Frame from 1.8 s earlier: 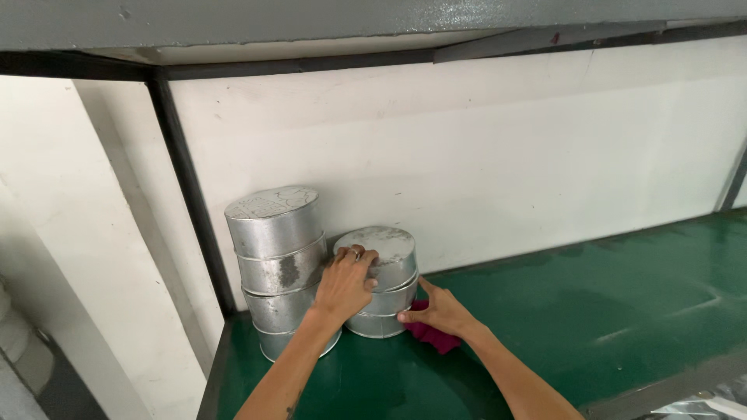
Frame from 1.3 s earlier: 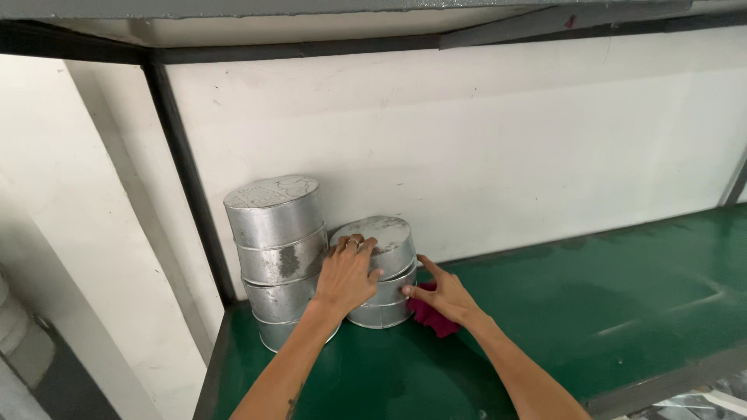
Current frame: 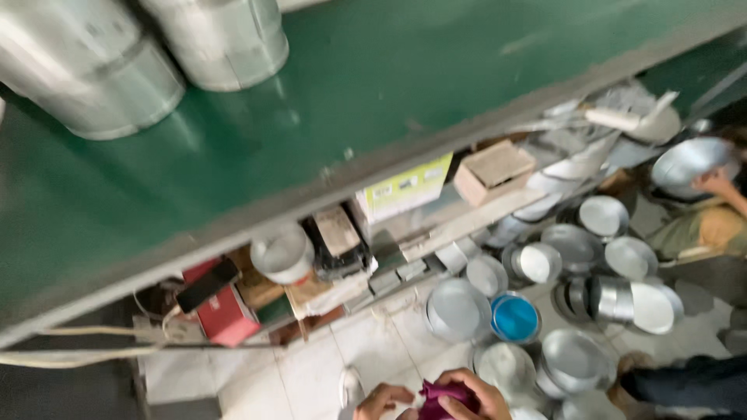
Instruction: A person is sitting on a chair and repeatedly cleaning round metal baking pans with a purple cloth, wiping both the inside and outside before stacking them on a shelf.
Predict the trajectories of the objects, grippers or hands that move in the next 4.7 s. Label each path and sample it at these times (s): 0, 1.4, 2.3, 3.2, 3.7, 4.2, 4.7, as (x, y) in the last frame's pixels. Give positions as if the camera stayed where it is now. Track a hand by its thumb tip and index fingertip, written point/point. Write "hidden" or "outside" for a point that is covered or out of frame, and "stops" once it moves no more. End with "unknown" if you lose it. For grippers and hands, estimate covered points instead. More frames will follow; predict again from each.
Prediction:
purple cloth: (446, 400) (420, 399) (404, 344) outside outside outside outside
round metal baking pan: hidden (578, 416) (578, 416) (578, 416) (578, 416) (579, 418) (516, 371)
right hand: (437, 403)/(436, 393) (423, 388)/(417, 380) (406, 349)/(401, 342) outside/(517, 419) outside/(535, 415) outside (521, 412)/(524, 399)

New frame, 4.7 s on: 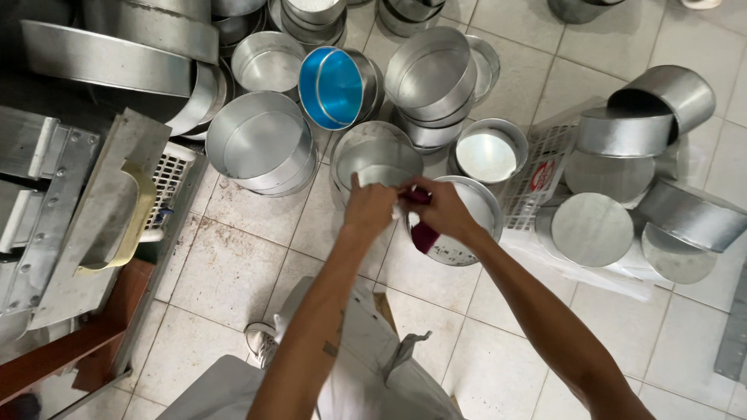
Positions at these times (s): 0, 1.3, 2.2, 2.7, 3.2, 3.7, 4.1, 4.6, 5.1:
purple cloth: (421, 228) (485, 186) (327, 233) (273, 240) outside outside outside (223, 416) outside
round metal baking pan: (376, 162) (369, 149) (221, 298) (222, 289) (158, 380) outside outside outside outside
round metal baking pan: (490, 152) (507, 148) (288, 229) (288, 243) stops
left hand: (383, 212)/(391, 203) (362, 195)/(368, 187) (254, 314)/(252, 309) (234, 299)/(232, 292) (166, 404)/(174, 386) outside outside outside outside
right hand: (411, 211)/(404, 191) (465, 166)/(475, 166) (297, 268)/(302, 271) (275, 252)/(266, 240) outside/(104, 401) (222, 384)/(222, 383) outside outside/(230, 414) outside

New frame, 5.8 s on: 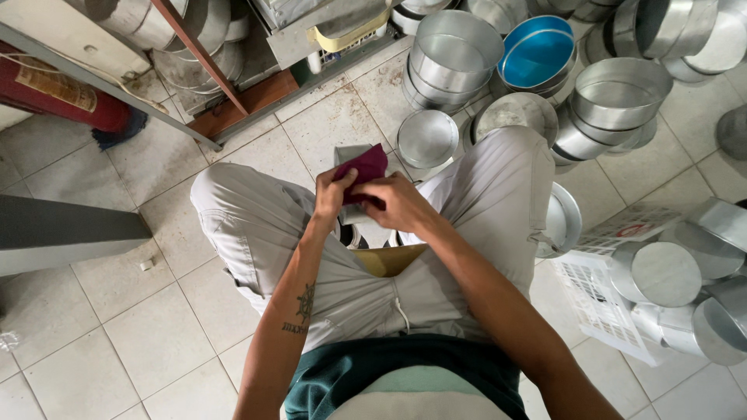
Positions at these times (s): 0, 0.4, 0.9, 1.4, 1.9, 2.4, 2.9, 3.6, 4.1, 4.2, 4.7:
purple cloth: (363, 170) (362, 169) (367, 189) (381, 175) (371, 171) (380, 184) (378, 178) (376, 164) (380, 169) (378, 162) (411, 166)
round metal baking pan: (355, 181) (351, 145) (338, 158) (333, 152) (328, 146) (323, 139) (332, 171) (347, 174) (362, 181) (360, 177) (378, 189)
left hand: (357, 176)/(359, 176) (338, 171)/(339, 174) (332, 163)/(330, 179) (341, 170)/(357, 180) (348, 171)/(347, 179) (339, 180)/(338, 168) (334, 170)/(338, 167) (338, 174)/(334, 147) (351, 173)/(361, 164) (350, 172)/(361, 165) (358, 184)/(366, 189)
right hand: (367, 213)/(358, 206) (393, 184)/(393, 143) (378, 203)/(375, 190) (409, 176)/(403, 157) (400, 173)/(398, 150) (413, 187)/(408, 191) (419, 161)/(412, 159) (378, 208)/(369, 165) (375, 175)/(375, 146) (371, 182)/(364, 156) (417, 143)/(401, 149)

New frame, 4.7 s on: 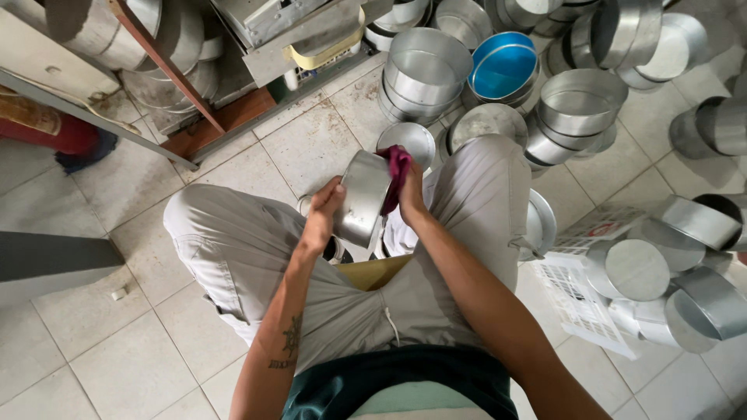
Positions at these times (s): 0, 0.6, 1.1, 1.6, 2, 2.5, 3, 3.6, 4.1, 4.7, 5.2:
purple cloth: (396, 175) (376, 180) (393, 192) (366, 200) (380, 186) (415, 169) (352, 219) (349, 226) (395, 177) (353, 214) (357, 203)
round metal baking pan: (363, 198) (356, 201) (351, 215) (366, 175) (342, 180) (353, 185) (372, 195) (358, 191) (346, 182) (346, 180) (337, 176)
left hand: (343, 194)/(351, 199) (344, 191)/(350, 205) (322, 185)/(324, 208) (322, 170)/(327, 169) (317, 183)/(306, 160) (325, 182)/(318, 162) (340, 183)/(338, 163) (348, 194)/(333, 164) (328, 183)/(314, 152) (338, 189)/(316, 157) (321, 176)/(302, 155)
right hand: (400, 152)/(384, 158) (375, 168)/(363, 167) (375, 165)/(378, 185) (353, 198)/(375, 205) (400, 158)/(399, 179) (395, 172)/(395, 178) (340, 231)/(333, 220) (365, 236)/(356, 226) (387, 192)/(369, 181) (342, 231)/(339, 232) (357, 242)/(348, 232)

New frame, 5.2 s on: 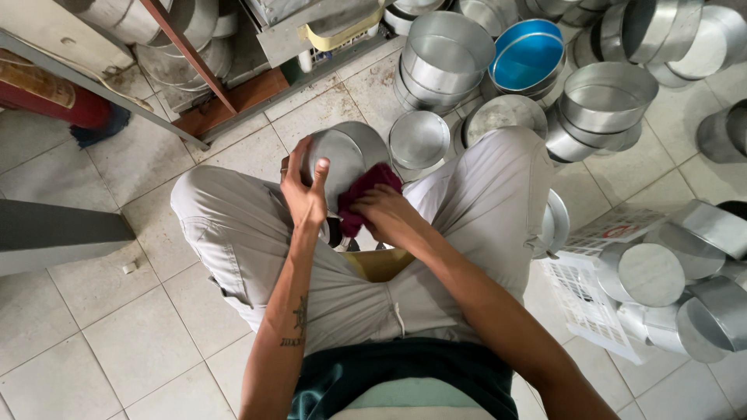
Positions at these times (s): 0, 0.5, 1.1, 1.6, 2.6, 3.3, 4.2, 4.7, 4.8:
purple cloth: (365, 195) (354, 208) (355, 206) (367, 199) (369, 196) (349, 221) (360, 176) (344, 193) (351, 178)
right hand: (363, 234)/(355, 224) (363, 229)/(365, 226) (355, 222)/(363, 224) (362, 231)/(360, 224) (366, 224)/(363, 219) (349, 240)/(347, 233) (357, 181)/(340, 159) (352, 214)/(346, 207) (366, 202)/(363, 187)

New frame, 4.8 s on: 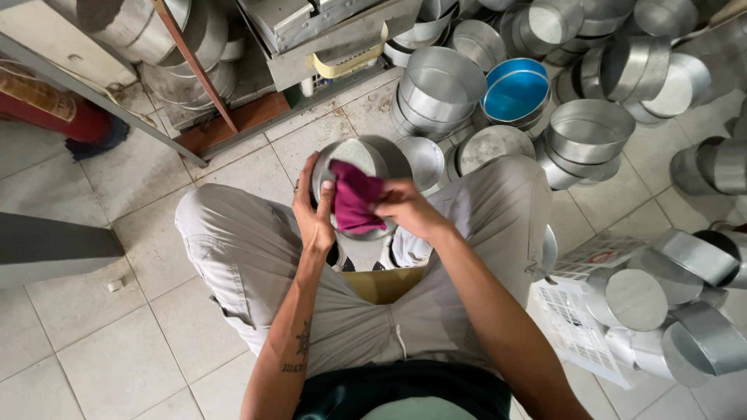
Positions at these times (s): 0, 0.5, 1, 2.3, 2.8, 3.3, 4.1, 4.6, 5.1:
purple cloth: (357, 198) (422, 181) (385, 189) (368, 201) (357, 170) (344, 175) (337, 210) (334, 202) (340, 206)
round metal baking pan: (363, 186) (355, 184) (359, 190) (354, 182) (362, 185) (363, 184) (359, 178) (365, 179) (344, 163)
left hand: (333, 184)/(320, 154) (332, 181)/(317, 155) (345, 189)/(324, 158) (332, 186)/(311, 158) (329, 182)/(315, 159) (325, 180)/(316, 158) (324, 181)/(311, 154) (327, 181)/(315, 155) (315, 170)/(296, 142)
right hand: (371, 222)/(369, 207) (362, 218)/(353, 201) (376, 225)/(375, 223) (356, 229)/(349, 233) (353, 210)/(334, 175) (349, 215)/(324, 196) (343, 218)/(335, 226) (330, 203)/(328, 212) (357, 211)/(355, 207)

